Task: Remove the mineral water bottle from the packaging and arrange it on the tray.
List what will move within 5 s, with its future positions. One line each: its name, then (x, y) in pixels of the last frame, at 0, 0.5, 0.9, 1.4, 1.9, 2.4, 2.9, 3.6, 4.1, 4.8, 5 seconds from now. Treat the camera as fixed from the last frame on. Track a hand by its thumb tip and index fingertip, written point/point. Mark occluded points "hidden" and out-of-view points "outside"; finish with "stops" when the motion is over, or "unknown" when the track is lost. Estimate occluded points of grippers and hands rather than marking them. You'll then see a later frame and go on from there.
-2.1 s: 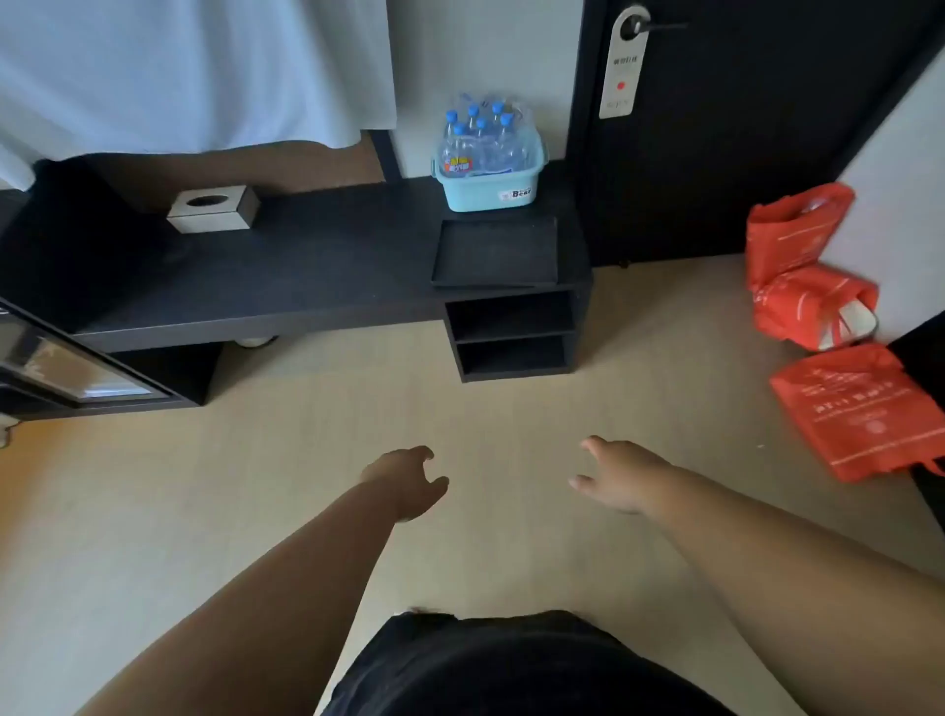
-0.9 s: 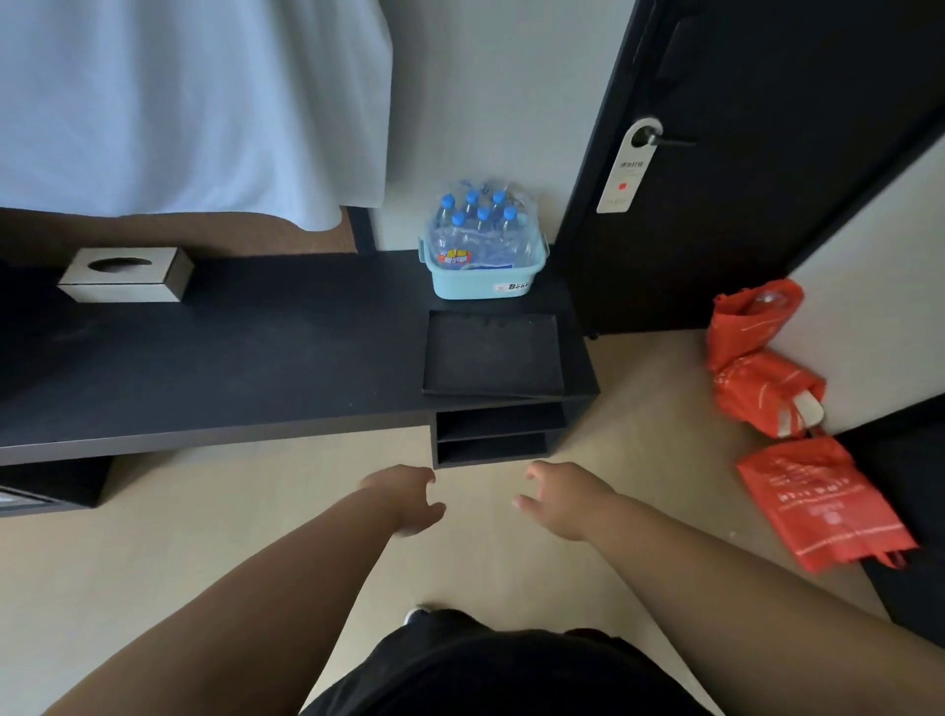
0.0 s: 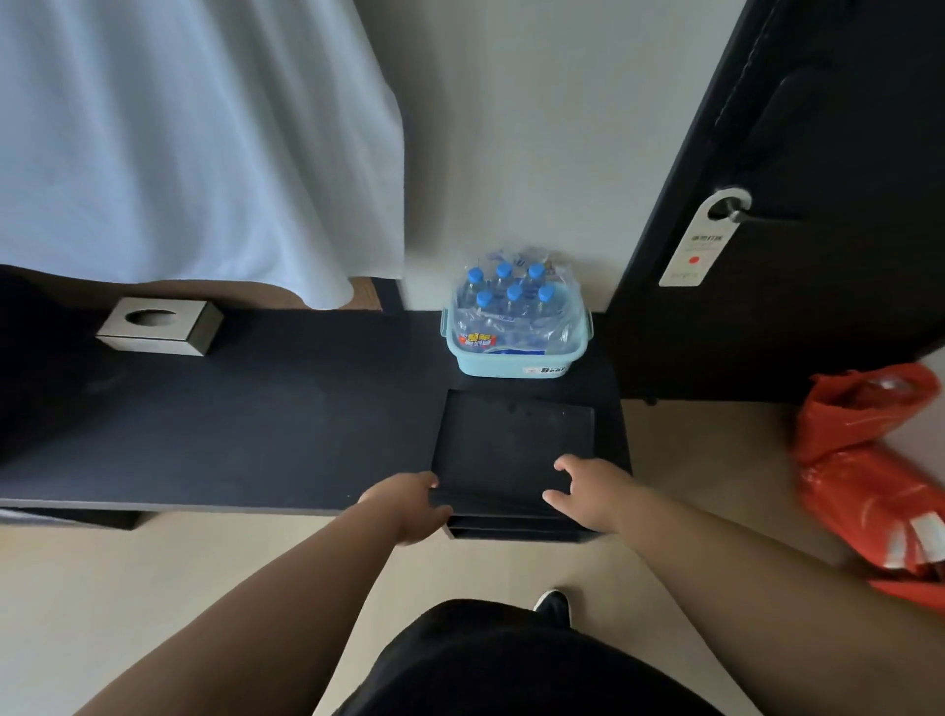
blue-capped water bottle: (483, 323) (483, 323) (483, 323) (483, 323) (483, 323) (484, 323) (485, 320) (483, 267) (476, 311) (454, 435) (453, 439)
blue-capped water bottle: (512, 319) (512, 319) (512, 319) (512, 319) (512, 319) (510, 321) (511, 319) (516, 267) (514, 312) (486, 435) (483, 441)
left hand: (448, 505)/(434, 480) (457, 454)/(442, 443) (436, 389)/(428, 382) (430, 367)/(423, 362) (470, 286)/(464, 281) (478, 300)/(478, 302) (483, 302)/(481, 301) (491, 236)/(485, 232) (486, 277)/(473, 277) (464, 394)/(454, 394) (466, 388)/(452, 392)
right hand: (545, 491)/(559, 464) (547, 447)/(562, 428) (510, 392)/(529, 379) (512, 383)/(532, 373) (516, 294)/(529, 293) (516, 301)/(519, 297) (513, 297)/(517, 296) (516, 235)/(523, 230) (510, 280)/(522, 282) (486, 399)/(492, 400) (485, 395)/(498, 403)

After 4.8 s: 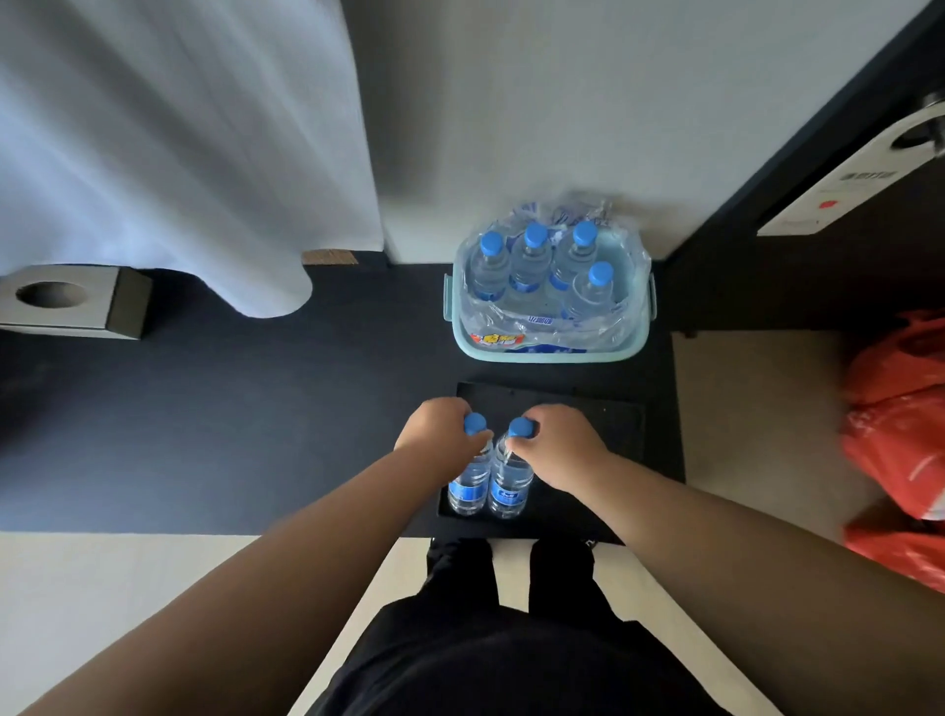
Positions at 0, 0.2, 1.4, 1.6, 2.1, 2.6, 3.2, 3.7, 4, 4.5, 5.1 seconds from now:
blue-capped water bottle: (471, 474) (469, 466) (466, 449) stops
blue-capped water bottle: (512, 477) (508, 474) (504, 456) stops
blue-capped water bottle: (490, 270) (490, 270) (490, 270) (490, 270) (490, 270) (492, 265) (499, 288) (541, 276) (557, 330) (538, 452) (541, 472)
blue-capped water bottle: (530, 263) (530, 263) (530, 263) (530, 263) (530, 263) (524, 262) (545, 290) (605, 275) (618, 341) (584, 462) (584, 475)
left hand: (483, 431)/(469, 431) (485, 411)/(466, 414) (470, 377)/(454, 384) (468, 338)/(457, 349) (491, 251)/(475, 250) (486, 256)/(483, 249) (474, 279)/(493, 255) (522, 239)/(558, 193) (527, 304)/(576, 251) (558, 431)/(560, 406) (563, 405)/(530, 407)
right hand: (514, 442)/(523, 444) (510, 424)/(528, 437) (520, 384)/(535, 396) (525, 357)/(540, 369) (546, 257)/(554, 251) (515, 246)/(535, 240) (560, 274)/(557, 265) (614, 232)/(618, 201) (620, 304)/(624, 270) (582, 438)/(598, 429) (576, 403)/(598, 418)

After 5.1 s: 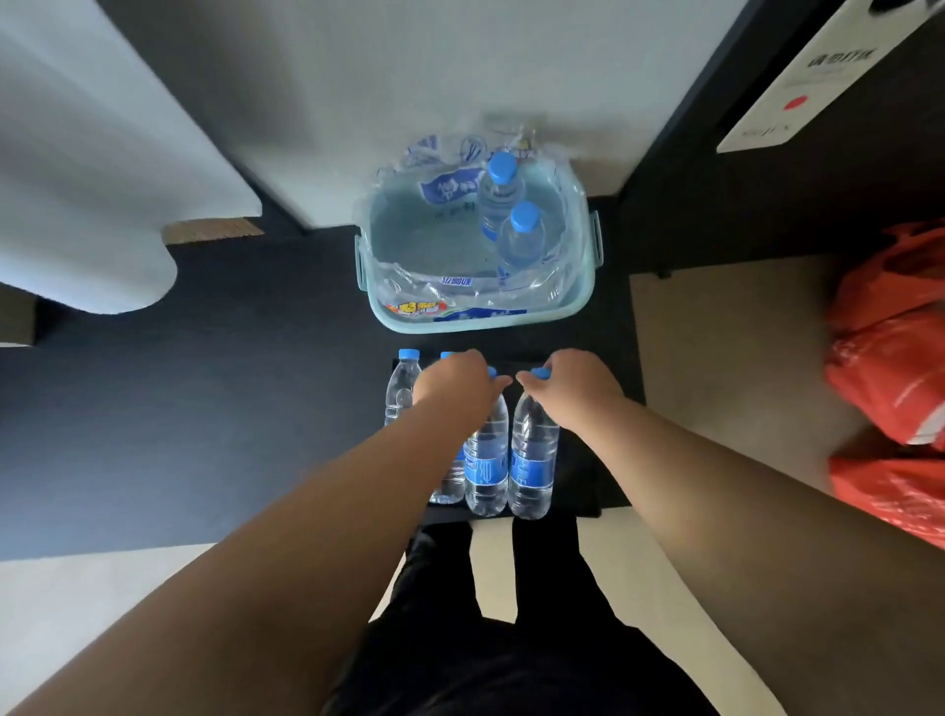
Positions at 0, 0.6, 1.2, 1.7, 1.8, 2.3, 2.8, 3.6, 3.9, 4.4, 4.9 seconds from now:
blue-capped water bottle: (499, 198) (499, 198) (499, 198) (499, 198) (499, 198) (499, 205) (464, 232) (391, 324) (425, 409) (461, 462) (469, 441)
blue-capped water bottle: (521, 244) (521, 244) (521, 244) (521, 244) (521, 244) (511, 252) (511, 260) (474, 341) (485, 415) (516, 459) (535, 430)
left hand: (503, 375)/(468, 381) (487, 374)/(466, 388) (462, 337)/(438, 332) (464, 197)/(446, 194) (473, 189)/(457, 178) (495, 192)/(500, 162) (459, 206)/(458, 189) (393, 239)/(368, 231) (433, 353)/(410, 355) (469, 388)/(444, 399) (477, 353)/(450, 363)
right hand: (516, 372)/(544, 387) (531, 374)/(548, 391) (540, 337)/(557, 353) (527, 218)/(547, 196) (524, 213)/(544, 187) (513, 229)/(529, 213) (519, 232)/(524, 216) (464, 270)/(505, 248) (464, 356)/(499, 351) (495, 394)/(523, 401) (516, 357)/(543, 369)

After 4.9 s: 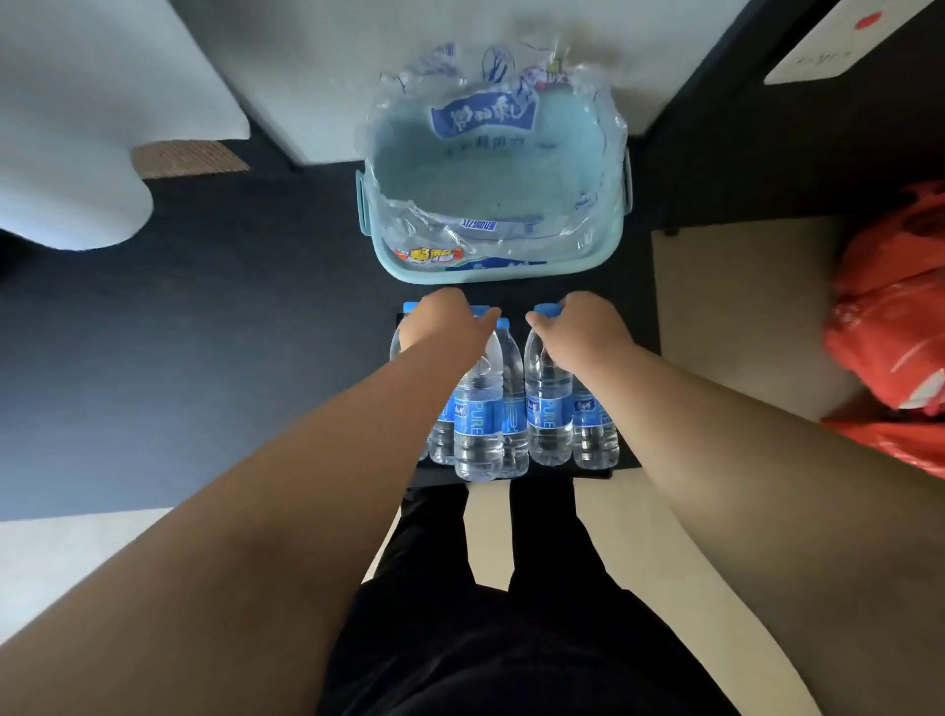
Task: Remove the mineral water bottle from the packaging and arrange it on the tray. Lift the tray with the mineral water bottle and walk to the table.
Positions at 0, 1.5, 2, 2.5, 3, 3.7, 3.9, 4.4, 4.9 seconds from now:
blue-capped water bottle: (406, 362) (406, 362) (406, 362) (406, 362) (406, 362) (396, 399) (375, 387) (292, 353) (186, 404)
blue-capped water bottle: (446, 409) (446, 409) (446, 409) (446, 409) (446, 409) (438, 399) (420, 386) (350, 353) (250, 403)
blue-capped water bottle: (511, 403) (511, 403) (511, 403) (511, 403) (511, 403) (509, 413) (499, 400) (450, 373) (358, 417)
blue-capped water bottle: (592, 402) (592, 402) (592, 402) (592, 402) (592, 402) (603, 399) (604, 395) (549, 395) (409, 493)
blue-capped water bottle: (478, 400) (481, 397) (481, 397) (481, 397) (481, 397) (473, 409) (458, 393) (403, 355) (309, 395)
blue-capped water bottle: (549, 390) (554, 395) (554, 395) (554, 395) (554, 395) (551, 401) (545, 389) (509, 358) (425, 397)
left hand: (491, 307)/(460, 318) (396, 401)/(371, 389) (418, 398)/(394, 395) (430, 380)/(395, 390) (441, 371)/(384, 392) (427, 381)/(373, 396) (409, 372)/(352, 383) (333, 332)/(274, 340) (219, 384)/(180, 397)
right hand: (533, 311)/(561, 325) (596, 401)/(635, 391) (576, 400)/(614, 391) (573, 373)/(595, 392) (574, 353)/(600, 394) (573, 360)/(607, 383) (568, 346)/(614, 365) (529, 304)/(606, 321) (440, 348)/(538, 342)

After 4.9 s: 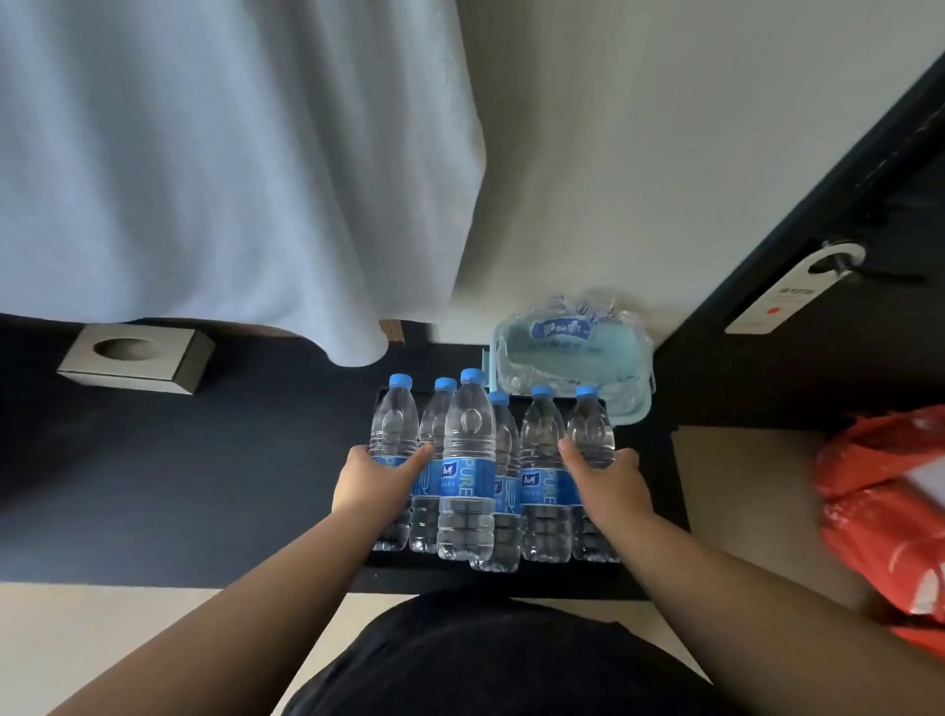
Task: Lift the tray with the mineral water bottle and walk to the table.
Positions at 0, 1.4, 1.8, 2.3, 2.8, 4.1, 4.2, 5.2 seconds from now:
blue-capped water bottle: (393, 462) outside outside outside outside outside outside outside
blue-capped water bottle: (433, 466) outside outside outside outside outside outside outside
blue-capped water bottle: (503, 483) outside outside outside outside outside outside outside
blue-capped water bottle: (592, 475) (332, 646) outside outside outside outside outside outside
blue-capped water bottle: (468, 468) outside outside outside outside outside outside outside
blue-capped water bottle: (545, 477) (285, 705) outside outside outside outside outside outside
left hand: (429, 446)/(382, 460) outside outside outside outside outside outside outside
right hand: (561, 442)/(611, 455) (274, 644)/(355, 582) outside/(143, 686) outside outside outside outside outside

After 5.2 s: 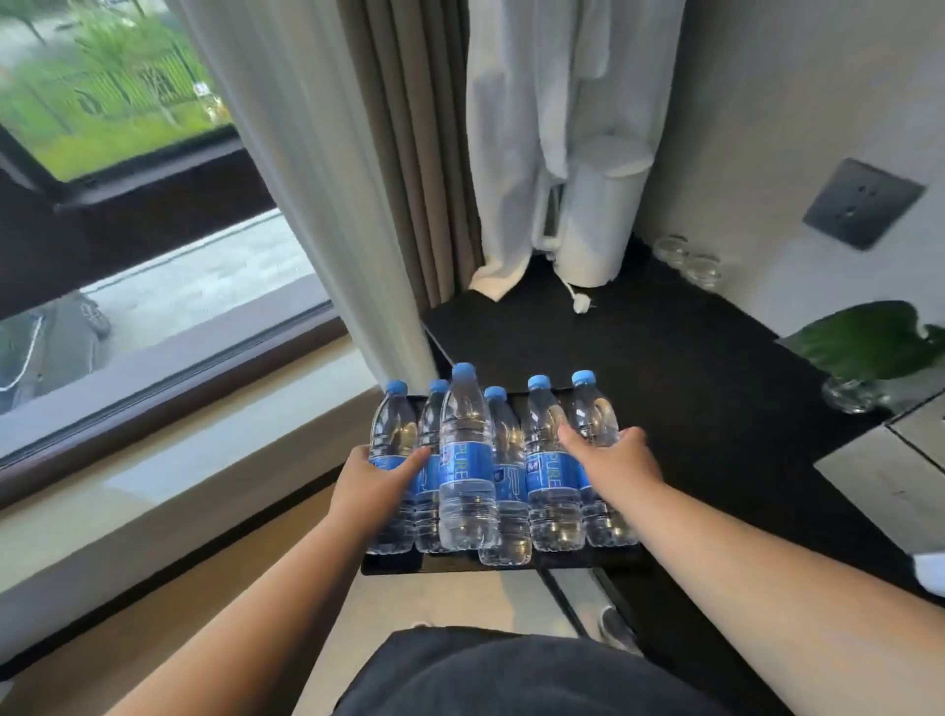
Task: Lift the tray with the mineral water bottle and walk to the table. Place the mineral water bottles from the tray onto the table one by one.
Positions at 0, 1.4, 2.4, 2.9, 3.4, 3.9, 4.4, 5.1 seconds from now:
blue-capped water bottle: (391, 466) (537, 341) (534, 347) (534, 347) (534, 347) (529, 347) (538, 318) (635, 264)
blue-capped water bottle: (433, 468) (556, 370) (554, 377) stops
blue-capped water bottle: (505, 477) (585, 398) stops
blue-capped water bottle: (598, 459) (659, 479) stops
blue-capped water bottle: (467, 459) (580, 379) (579, 384) (579, 384) (580, 389) (577, 396) (579, 372) (662, 305)
blue-capped water bottle: (551, 465) (621, 434) stops
left hand: (428, 447)/(392, 450) (557, 347)/(544, 357) (552, 351)/(519, 350) (556, 342)/(537, 335) (586, 323)/(560, 328) (580, 313)/(557, 316) (588, 283)/(558, 284) (668, 242)/(656, 232)
right hand: (560, 422)/(614, 440) (656, 440)/(681, 484) (654, 449)/(687, 496) (640, 414)/(682, 424) (606, 329)/(624, 366) (629, 342)/(621, 363) (641, 311)/(631, 342) (680, 269)/(695, 269)

